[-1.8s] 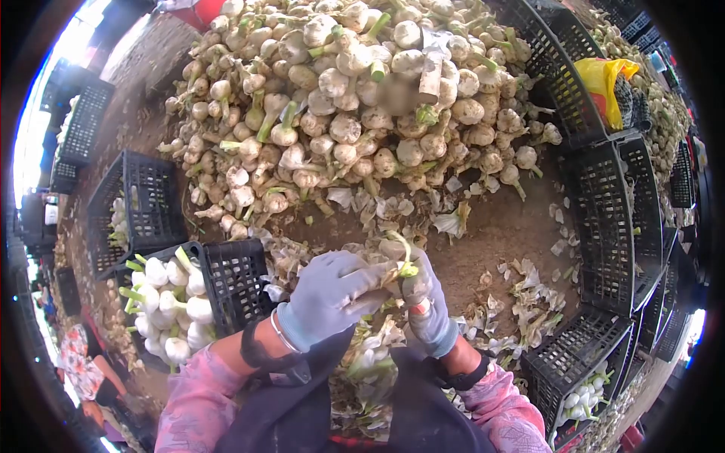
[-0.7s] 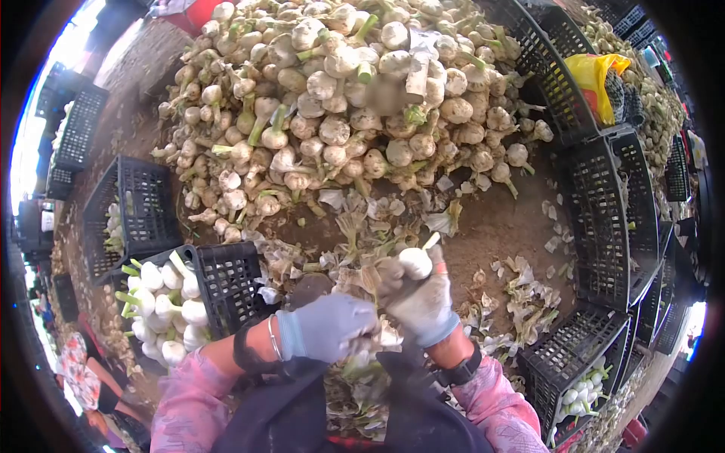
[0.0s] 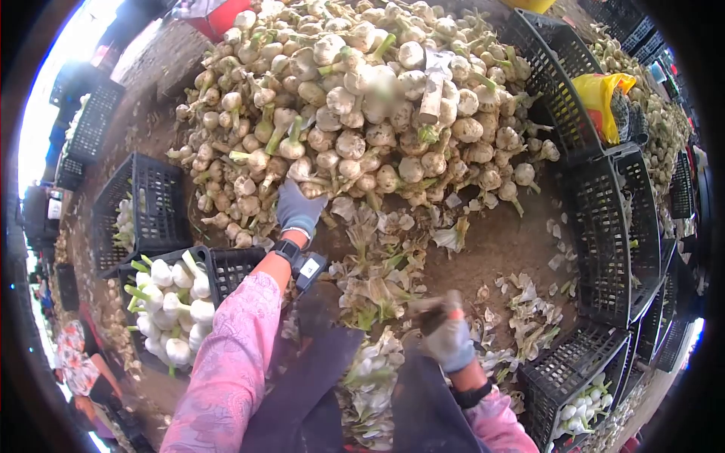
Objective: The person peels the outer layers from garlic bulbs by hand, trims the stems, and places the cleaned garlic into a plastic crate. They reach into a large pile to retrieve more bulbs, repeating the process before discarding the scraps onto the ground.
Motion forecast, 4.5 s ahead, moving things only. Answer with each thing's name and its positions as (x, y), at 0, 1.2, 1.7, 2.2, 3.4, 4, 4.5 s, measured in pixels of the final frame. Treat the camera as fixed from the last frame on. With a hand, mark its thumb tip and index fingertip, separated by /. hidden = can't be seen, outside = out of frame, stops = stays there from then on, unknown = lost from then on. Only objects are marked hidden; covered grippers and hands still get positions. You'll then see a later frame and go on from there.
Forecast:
large garlic bulb with green stem: (300, 172) (394, 284) (382, 297) (380, 294) (388, 263) hidden hidden
left hand: (324, 197)/(292, 180) (401, 310)/(398, 263) (362, 300)/(393, 287) (351, 264)/(356, 253) (255, 210)/(261, 211) (321, 260)/(319, 252) (359, 287)/(351, 243)
right hand: (458, 293)/(424, 302) (410, 292)/(404, 272) (410, 302)/(412, 276) (411, 288)/(396, 277) (422, 279)/(410, 270) (408, 203)/(425, 185) (380, 261)/(377, 245)

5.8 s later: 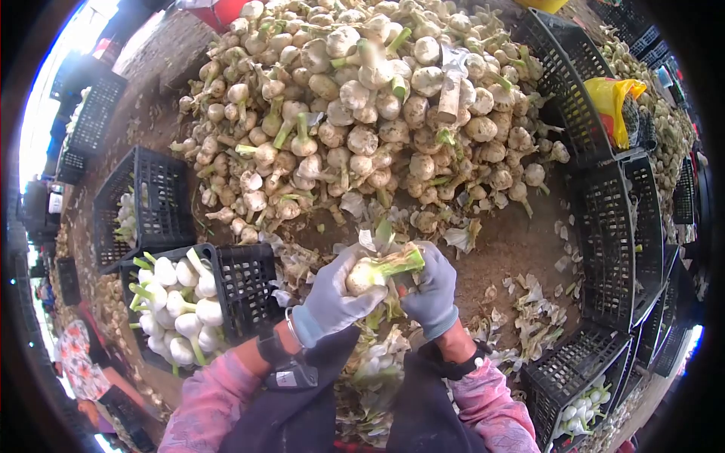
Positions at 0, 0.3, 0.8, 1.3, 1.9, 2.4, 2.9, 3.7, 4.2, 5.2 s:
garlic bulb with thick leafy stem: (366, 276) (385, 286) (382, 274) (371, 277) (375, 280) (378, 298) (393, 279) hidden hidden hidden
large garlic bulb with green stem: hidden hidden hidden hidden hidden hidden hidden (507, 127) (434, 239) (397, 292)
left hand: (382, 290)/(379, 255) (403, 316)/(412, 263) (399, 294)/(377, 250) (388, 300)/(383, 262) (374, 300)/(382, 258) (386, 325)/(386, 278) (394, 301)/(393, 262) (384, 274)/(382, 259) (408, 278)/(402, 240) (418, 322)/(408, 257)
right hand: (397, 279)/(400, 250) (442, 241)/(439, 216) (412, 273)/(413, 258) (408, 283)/(405, 273) (392, 295)/(397, 256) (416, 264)/(400, 258) (427, 278)/(437, 251) (483, 156)/(502, 129) (428, 256)/(452, 236) (418, 278)/(415, 262)

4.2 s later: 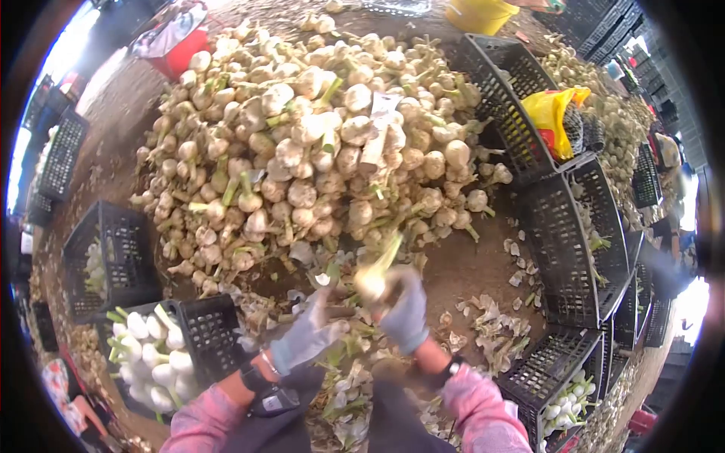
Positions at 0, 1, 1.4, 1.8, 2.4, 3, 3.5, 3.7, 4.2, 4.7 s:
large garlic bulb with green stem: (372, 282) (338, 336) (332, 325) (350, 371) (329, 327) (318, 334) (282, 333) (254, 316) (302, 348) (272, 322)
left hand: (347, 322)/(342, 287) (360, 359)/(345, 304) (354, 344)/(325, 288) (351, 385)/(373, 344) (342, 347)/(325, 297) (331, 338)/(325, 314) (261, 302)/(288, 307) (233, 281)/(258, 281) (300, 331)/(306, 319) (243, 280)/(267, 293)
right hand: (368, 298)/(388, 278) (359, 319)/(354, 306) (350, 326)/(348, 312) (362, 303)/(362, 274) (349, 326)/(356, 309) (353, 334)/(343, 325) (393, 336)/(368, 321) (352, 377)/(346, 355) (340, 332)/(331, 322) (306, 380)/(307, 377)

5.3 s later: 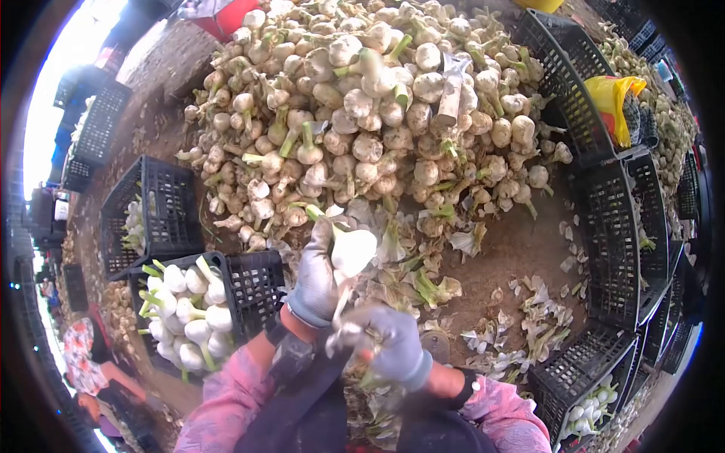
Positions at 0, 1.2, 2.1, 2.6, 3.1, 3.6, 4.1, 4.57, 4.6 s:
large garlic bulb with green stem: (352, 250) (149, 307) stops
small garlic bulb with pale stem: hidden (462, 223) (376, 289) (375, 288) (373, 301) (377, 291) (383, 292) (387, 285) (388, 285)
left hand: (317, 220)/(343, 224) (130, 310)/(123, 299) (393, 312)/(383, 256) (394, 309)/(384, 255) (376, 294)/(390, 268) (382, 311)/(385, 276) (382, 318)/(388, 258) (381, 305)/(371, 256) (380, 305)/(370, 258)
right hand: (343, 342)/(345, 329) (447, 237)/(466, 214) (398, 286)/(392, 262) (404, 293)/(393, 270) (394, 291)/(393, 277) (417, 273)/(414, 263) (418, 295)/(393, 272) (401, 298)/(389, 274) (403, 298)/(391, 275)

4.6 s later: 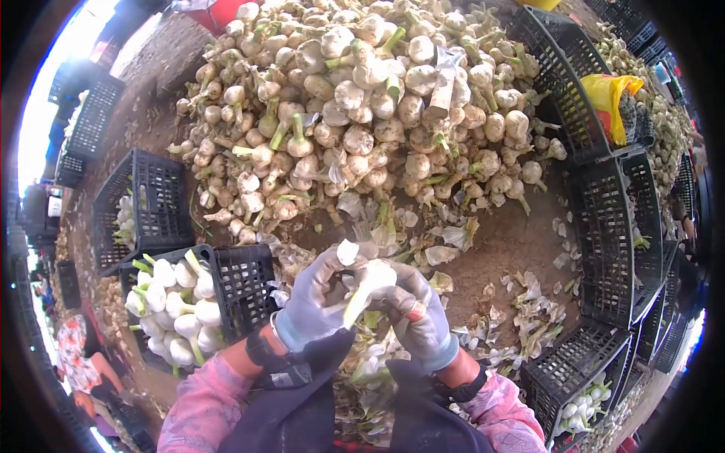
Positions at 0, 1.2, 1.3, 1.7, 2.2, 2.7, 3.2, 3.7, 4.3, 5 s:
small garlic bulb with pale stem: (377, 279) (368, 280) (370, 277) (348, 276) (353, 284) (354, 282) (353, 287) (349, 292) (373, 354) (343, 278)
left hand: (368, 300)/(359, 252) (357, 287)/(362, 263) (363, 286)/(366, 260) (324, 262)/(348, 251) (347, 258)/(351, 244) (343, 256)/(351, 247) (348, 263)/(357, 280) (350, 270)/(352, 283) (385, 364)/(374, 347) (338, 267)/(346, 259)
right hand: (392, 293)/(380, 269) (396, 281)/(386, 272) (383, 284)/(383, 273) (391, 281)/(395, 275) (370, 289)/(370, 279) (366, 288)/(367, 273) (376, 282)/(367, 269) (407, 267)/(372, 264) (380, 273)/(363, 291) (354, 292)/(365, 279)

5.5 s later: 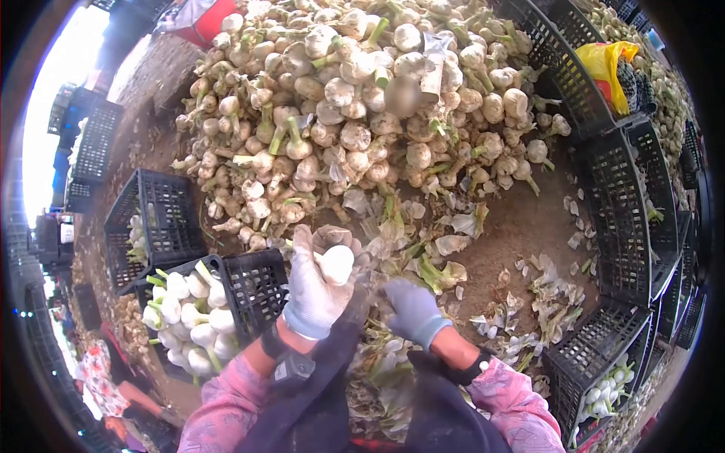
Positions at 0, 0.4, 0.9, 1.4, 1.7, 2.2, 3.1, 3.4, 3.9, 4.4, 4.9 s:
small garlic bulb with pale stem: (336, 264) (455, 274) hidden hidden hidden hidden hidden hidden hidden hidden hidden
garlic bulb with dry brown stem: hidden hidden hidden hidden (471, 176) (413, 261) (416, 267) (416, 266) (413, 269) (419, 269) (416, 275)
bunch of garlic peel scraps: (393, 243) (393, 243) (412, 279) (432, 342) (421, 345) stops
left hand: (297, 227)/(331, 234) (372, 222)/(374, 208) (411, 262)/(392, 218) (409, 380)/(422, 362) (437, 322)/(419, 315) (424, 279)/(414, 235) (435, 286)/(414, 247) (430, 282)/(418, 245) (431, 292)/(413, 247) (421, 281)/(421, 246) (423, 287)/(425, 263)
right hand: (379, 304)/(379, 291) (472, 263)/(458, 247) (540, 284)/(543, 261) (436, 262)/(441, 241) (451, 178)/(462, 175) (458, 261)/(435, 243) (433, 271)/(428, 260) (429, 269)/(426, 262) (433, 270)/(428, 263) (445, 262)/(444, 254) (442, 269)/(445, 246)

